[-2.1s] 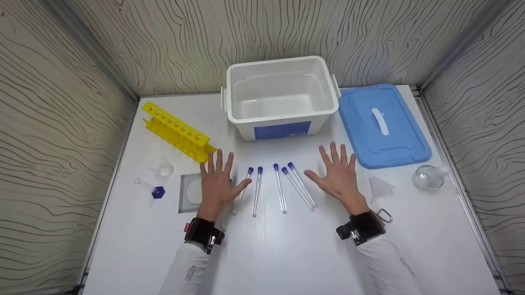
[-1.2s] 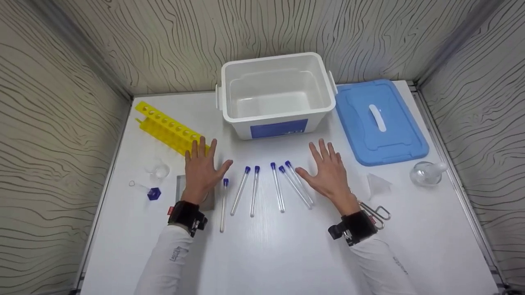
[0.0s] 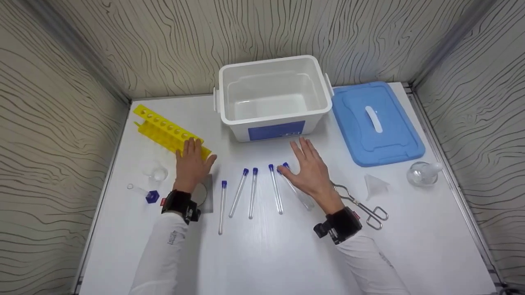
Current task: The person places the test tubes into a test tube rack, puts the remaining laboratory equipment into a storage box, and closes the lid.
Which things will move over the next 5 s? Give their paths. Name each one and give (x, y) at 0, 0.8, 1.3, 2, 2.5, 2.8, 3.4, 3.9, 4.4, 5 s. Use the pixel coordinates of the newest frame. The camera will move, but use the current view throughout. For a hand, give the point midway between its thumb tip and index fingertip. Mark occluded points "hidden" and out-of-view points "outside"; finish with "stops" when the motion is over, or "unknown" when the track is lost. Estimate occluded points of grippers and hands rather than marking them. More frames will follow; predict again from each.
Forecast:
yellow test tube rack: (171, 134) (193, 138) (208, 140) (211, 142) (211, 143) (211, 143) (211, 143) (211, 143) (216, 144) (225, 147)
left hand: (214, 155) (236, 160) (251, 161) (245, 165) (231, 166) (222, 165) (212, 149) (215, 149) (219, 151) (230, 153)
right hand: (292, 162) (283, 158) (284, 158) (266, 159) (253, 165) (249, 168) (249, 171) (251, 169) (258, 163) (272, 158)

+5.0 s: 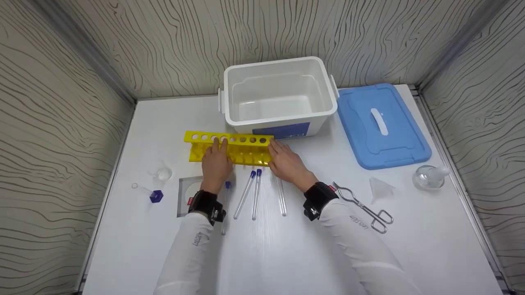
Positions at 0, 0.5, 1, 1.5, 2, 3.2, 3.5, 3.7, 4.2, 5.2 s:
yellow test tube rack: (230, 148) (245, 151) (245, 151) (244, 150) (249, 148) (278, 152) (279, 154) (281, 155) (284, 157) (282, 160)
left hand: (234, 154) (248, 156) (231, 154) (225, 152) (230, 152) (260, 157) (260, 159) (261, 160) (263, 162) (265, 165)
right hand: (276, 160) (291, 158) (279, 155) (275, 152) (279, 150) (309, 154) (311, 157) (313, 158) (317, 161) (319, 153)

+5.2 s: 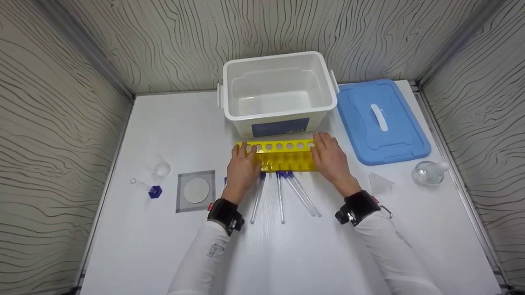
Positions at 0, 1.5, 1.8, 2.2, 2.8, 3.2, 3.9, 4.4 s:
test tube with blue cap: (225, 203) (225, 203) (225, 203) (224, 204) (223, 204) (222, 200) (225, 175) (232, 152)
left hand: (264, 160) (237, 173) (234, 184) (234, 194) (233, 194) (232, 189) (234, 165) (241, 145)

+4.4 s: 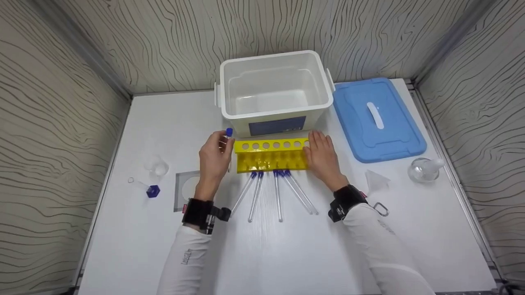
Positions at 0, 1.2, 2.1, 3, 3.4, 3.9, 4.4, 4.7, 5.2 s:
test tube with blue cap: (229, 151) (245, 140) (244, 148) stops
left hand: (238, 143) (253, 139) (251, 147) (241, 148) (243, 161) (249, 181) (254, 185) stops

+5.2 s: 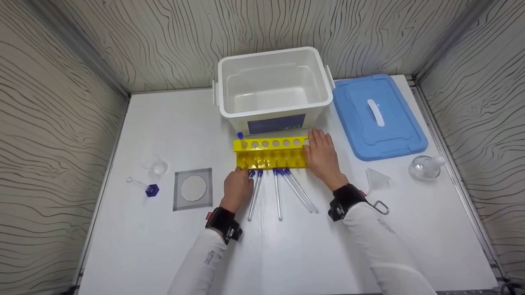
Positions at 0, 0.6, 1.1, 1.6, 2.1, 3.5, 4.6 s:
test tube with blue cap: (241, 193) (238, 191) (238, 185) (243, 174) (249, 158) (253, 140) (255, 147)
left hand: (255, 183) (253, 184) (255, 179) (262, 169) (264, 151) (262, 138) (261, 146)

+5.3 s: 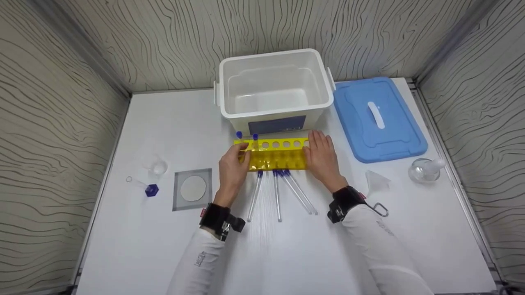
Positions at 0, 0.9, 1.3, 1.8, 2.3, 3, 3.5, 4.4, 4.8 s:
test tube with blue cap: (254, 196) (254, 196) (254, 196) (254, 196) (251, 195) (254, 184) (259, 169) (263, 141) (266, 136)
left hand: (256, 155) (263, 182) (264, 187) (266, 182) (265, 183) (270, 179) (276, 164) (271, 139) (274, 135)

